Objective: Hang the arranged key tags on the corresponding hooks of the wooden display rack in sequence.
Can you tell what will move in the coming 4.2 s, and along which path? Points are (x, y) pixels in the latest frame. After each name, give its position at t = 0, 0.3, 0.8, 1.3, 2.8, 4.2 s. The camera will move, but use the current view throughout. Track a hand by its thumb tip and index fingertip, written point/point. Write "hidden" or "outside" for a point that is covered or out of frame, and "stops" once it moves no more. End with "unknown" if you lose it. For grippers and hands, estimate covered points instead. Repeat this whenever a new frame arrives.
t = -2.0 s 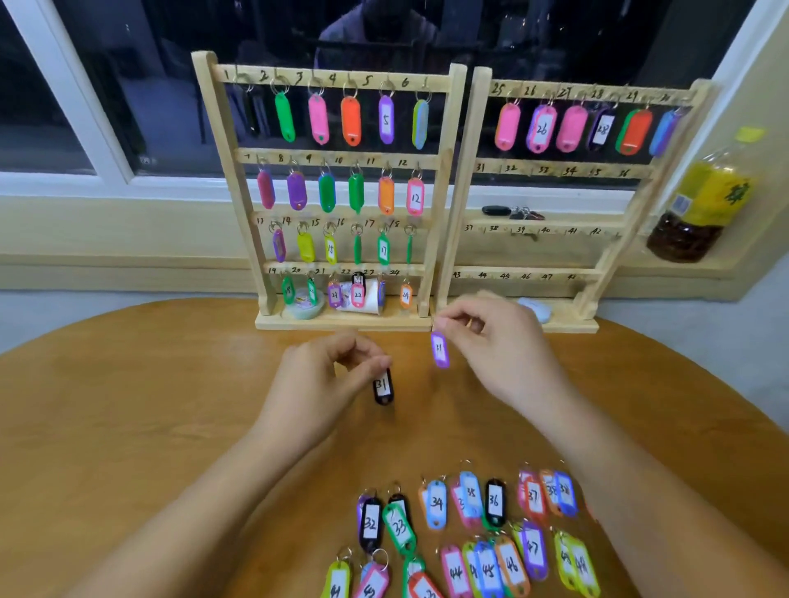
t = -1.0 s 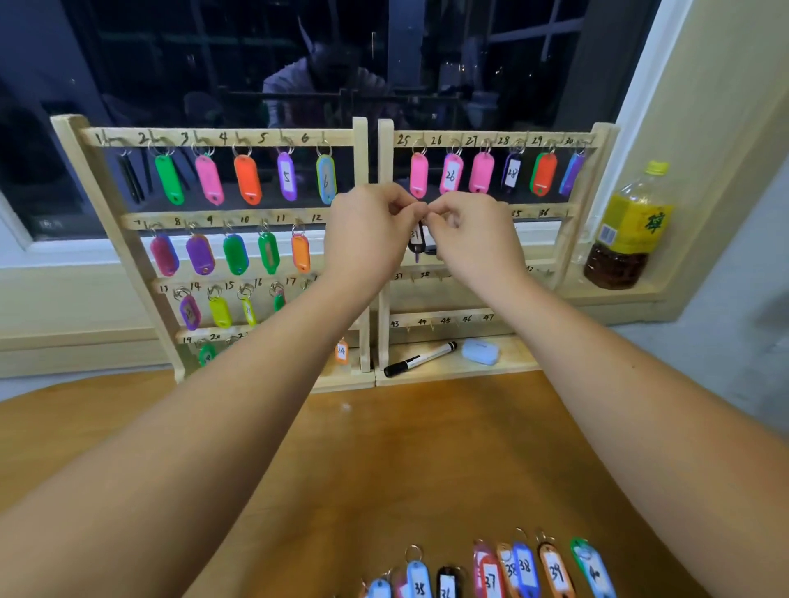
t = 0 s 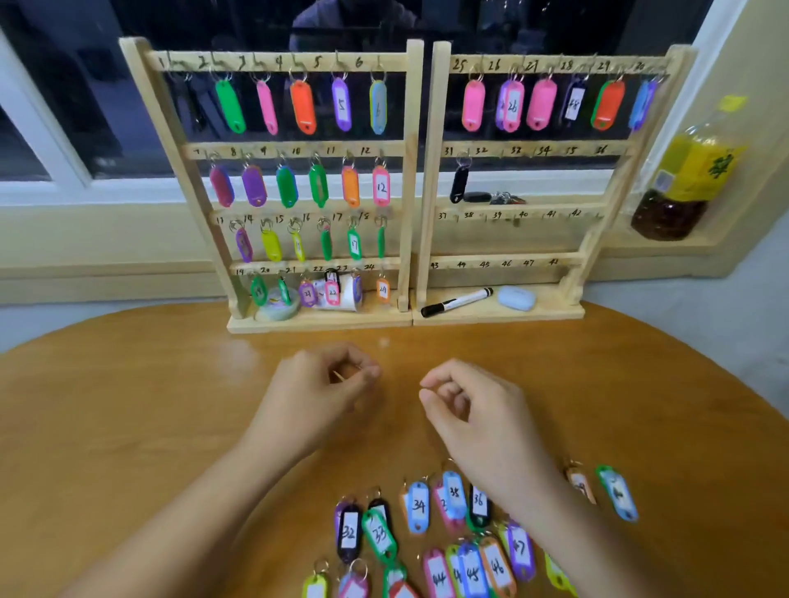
black key tag 32: (349, 530) (349, 530) (349, 530) (386, 469) (523, 174) (489, 185)
purple key tag 32: (339, 520) (339, 520) (339, 520) (369, 476) (499, 169) (497, 188)
left hand: (376, 367)/(372, 376) (354, 454)/(346, 453) (351, 503)/(344, 501) (364, 443)/(359, 449) (508, 131)/(503, 142) (388, 441)/(386, 438)
right hand: (427, 396)/(427, 400) (387, 463)/(389, 464) (360, 496)/(363, 491) (375, 452)/(373, 448) (510, 171)/(504, 153) (442, 426)/(435, 422)

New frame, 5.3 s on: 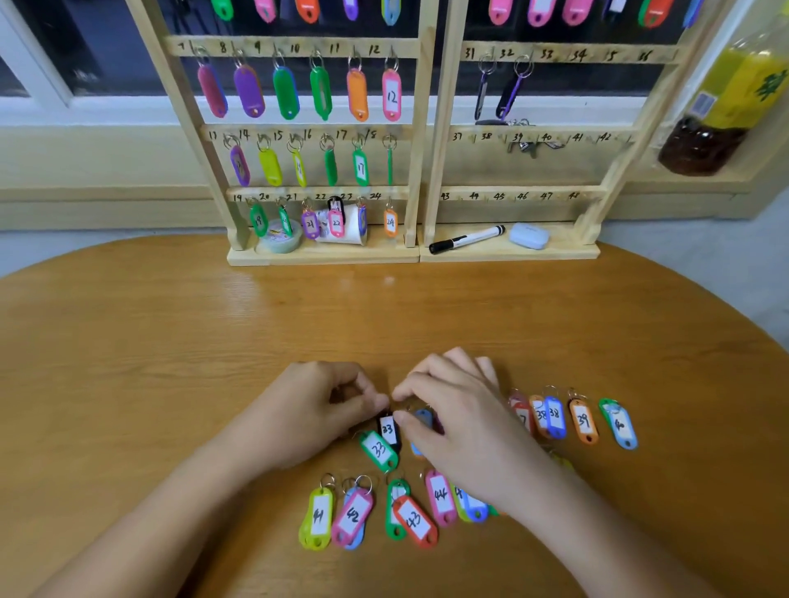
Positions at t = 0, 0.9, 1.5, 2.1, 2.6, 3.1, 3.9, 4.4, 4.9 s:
green key tag 33: (378, 450) (466, 268) (522, 152) (555, 83) (556, 94) stops
black key tag 33: (388, 430) (433, 331) (581, 87) hidden hidden (540, 96) stops
light blue key tag 34: (420, 427) (420, 427) (420, 427) (420, 427) (420, 427) (420, 427) (428, 418) (467, 349) (586, 184)
orange key tag 34: (412, 428) (412, 428) (412, 428) (412, 428) (412, 428) (412, 428) (412, 428) (430, 388) (520, 215)
left hand: (389, 404)/(375, 407) (372, 340)/(380, 331) (527, 116)/(533, 106) (574, 38)/(572, 23) (573, 47)/(577, 38) (412, 324)/(417, 318) (415, 425)/(414, 409) (438, 370)/(429, 381) (527, 187)/(522, 200)
right hand: (396, 410)/(395, 404) (445, 312)/(443, 319) (602, 53)/(591, 61) (592, 39)/(569, 57) (593, 121)/(581, 120) (475, 334)/(472, 341) (435, 389)/(441, 397) (481, 328)/(476, 336) (599, 159)/(601, 158)

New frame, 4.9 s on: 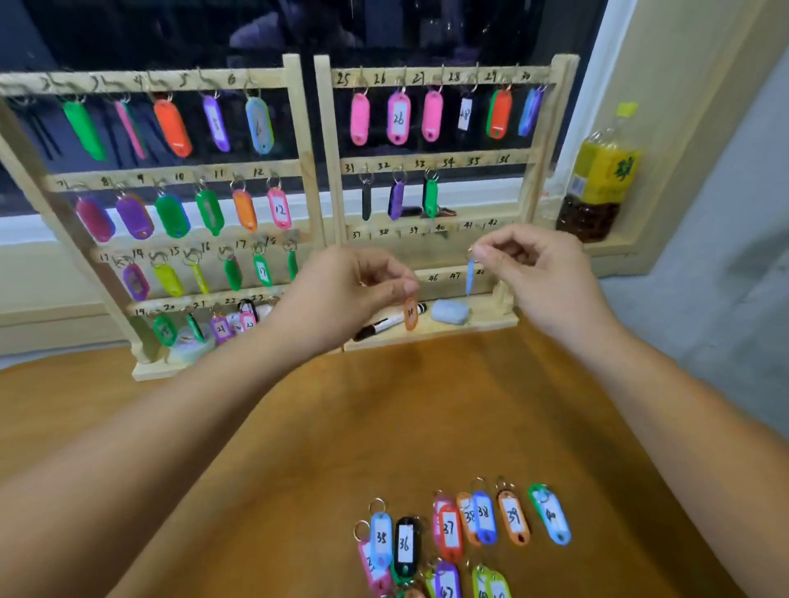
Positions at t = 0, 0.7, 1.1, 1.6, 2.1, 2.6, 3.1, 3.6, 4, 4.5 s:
light blue key tag 34: (470, 275) (472, 182) hidden hidden hidden hidden hidden hidden hidden hidden
orange key tag 34: (411, 312) (438, 202) (468, 187) (461, 195) stops
light blue key tag 35: (381, 539) (381, 539) (381, 539) (381, 539) (381, 539) (381, 539) (385, 534) (403, 443) (476, 278) (491, 180)
pink key tag 35: (371, 565) (371, 565) (371, 565) (371, 565) (371, 565) (371, 565) (370, 563) (392, 448) (455, 297) (484, 191)
left hand: (411, 286)/(409, 298) (446, 162)/(445, 168) (473, 144)/(468, 153) (467, 168)/(462, 160) (381, 425)/(383, 414) (364, 501)/(359, 494) (363, 539)/(359, 519) (383, 441)/(379, 444) (442, 278)/(441, 285) (488, 151)/(484, 162)
right hand: (476, 252)/(475, 253) (476, 150)/(468, 158) (483, 148)/(472, 160) (485, 219)/(479, 226) (413, 417)/(412, 427) (379, 502)/(384, 491) (372, 508)/(377, 508) (416, 425)/(414, 431) (489, 258)/(486, 266) (509, 156)/(499, 165)

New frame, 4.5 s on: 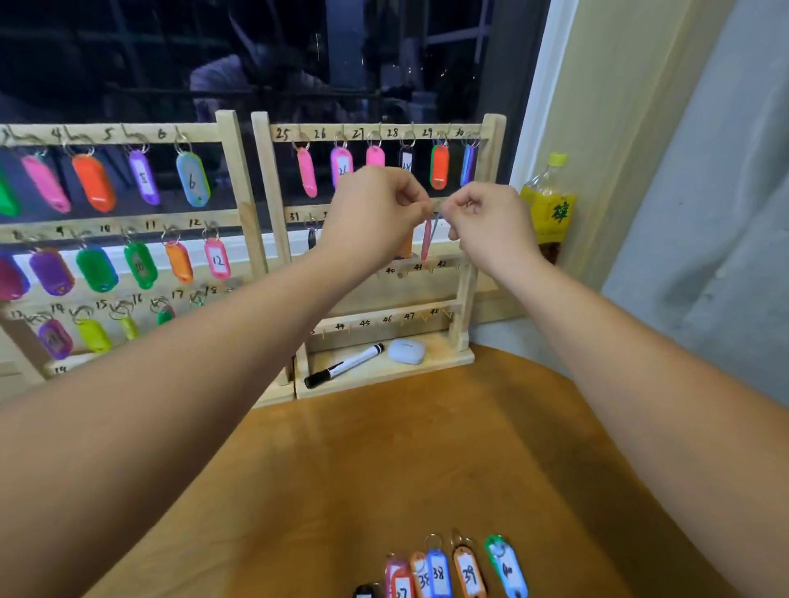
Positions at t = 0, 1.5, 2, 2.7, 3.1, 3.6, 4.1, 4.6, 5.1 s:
black key tag 36: (365, 592) (365, 592) (365, 592) outside (334, 587) (340, 573) (376, 448) (443, 258) (452, 223)
green key tag 36: outside outside outside outside outside outside (403, 433) (472, 244) (458, 222)
left hand: (428, 202)/(424, 212) (346, 493)/(346, 496) outside/(363, 571) (353, 569)/(343, 575) (344, 557)/(336, 564) (335, 546)/(327, 552) (368, 423)/(362, 435) (438, 232)/(426, 243) (459, 186)/(453, 198)
right hand: (449, 205)/(440, 214) (378, 518)/(380, 515) (386, 570)/(376, 549) (353, 574)/(356, 563) (348, 567)/(358, 565) (354, 554)/(354, 568) (406, 397)/(407, 405) (478, 211)/(476, 218) (477, 199)/(470, 206)

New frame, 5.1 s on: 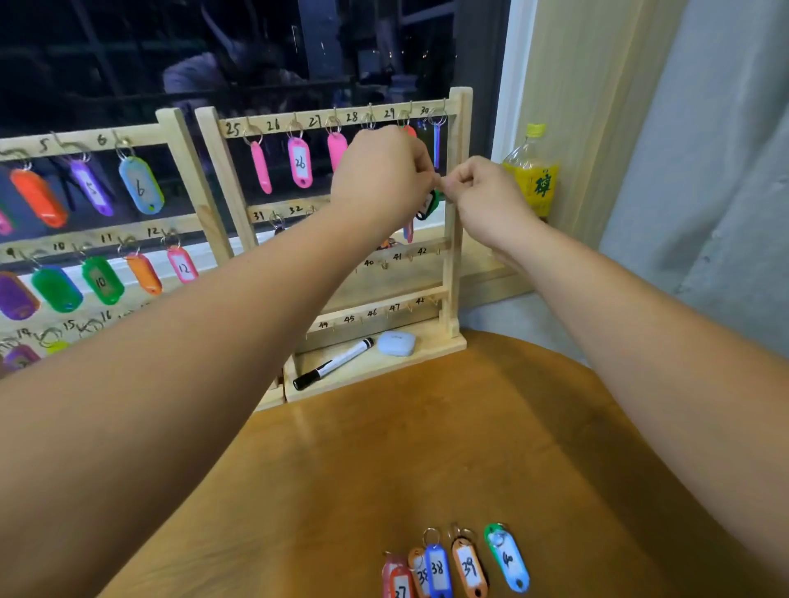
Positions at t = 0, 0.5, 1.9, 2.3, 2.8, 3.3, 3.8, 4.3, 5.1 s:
black key tag 36: (427, 206) (442, 212) (436, 219) stops
red key tag 37: (399, 584) (399, 584) (399, 584) (399, 584) (409, 593) (402, 569) (325, 365) (302, 298) (297, 309)
pink key tag 37: (390, 573) (390, 573) (390, 573) (390, 573) (397, 581) (391, 561) (297, 374) (297, 299) hidden
left hand: (430, 166)/(425, 180) (436, 172)/(419, 184) (360, 495)/(358, 484) (381, 557)/(387, 538) (387, 558)/(377, 553) (369, 532)/(360, 542) (281, 355)/(284, 363) (287, 270)/(284, 280) (316, 434)/(318, 437)
right hand: (450, 179)/(444, 187) (472, 187)/(458, 184) (404, 438)/(391, 433) (402, 548)/(398, 541) (398, 563)/(403, 548) (387, 539)/(391, 546) (330, 345)/(323, 354) (309, 274)/(307, 282) (352, 334)/(341, 338)

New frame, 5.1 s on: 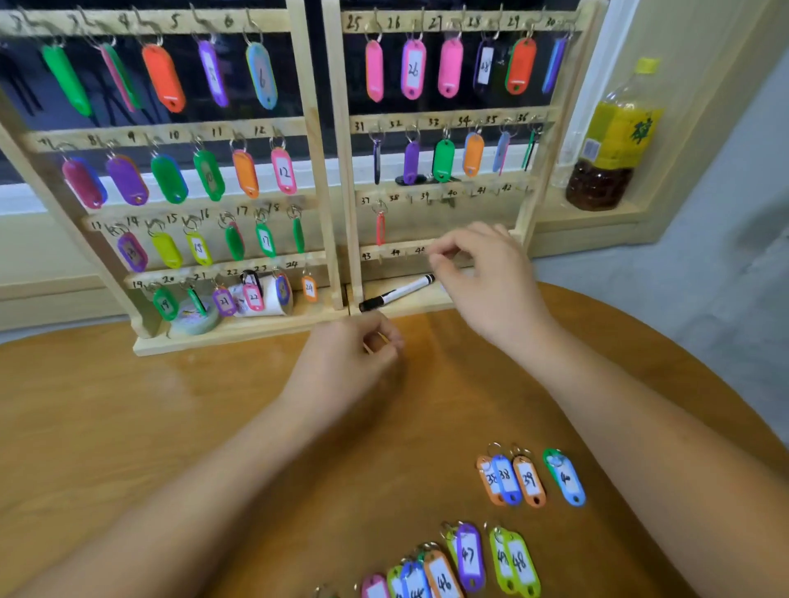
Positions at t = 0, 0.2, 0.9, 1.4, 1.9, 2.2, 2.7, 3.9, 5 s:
orange key tag 38: (489, 480) (489, 480) (489, 480) (485, 483) (481, 476) (438, 374) (397, 242) (415, 226) (415, 226)
blue key tag 38: (505, 480) (505, 480) (512, 481) (499, 467) (504, 453) (457, 362) (424, 222) (409, 215) (409, 215)
black key tag 39: hidden hidden hidden hidden hidden (520, 464) (520, 464) (520, 464) (531, 480)
left hand: (394, 347)/(397, 350) (435, 415)/(438, 411) (489, 468)/(483, 447) (480, 456)/(477, 451) (472, 446)/(471, 448) (435, 363)/(437, 371) (392, 205)/(392, 214) (437, 262)/(430, 258) (522, 448)/(509, 441)
right hand: (439, 257)/(429, 260) (479, 344)/(471, 342) (495, 450)/(506, 445) (490, 440)/(492, 445) (497, 417)/(499, 430) (473, 344)/(473, 355) (440, 194)/(435, 199) (516, 340)/(516, 349) (527, 453)/(533, 450)

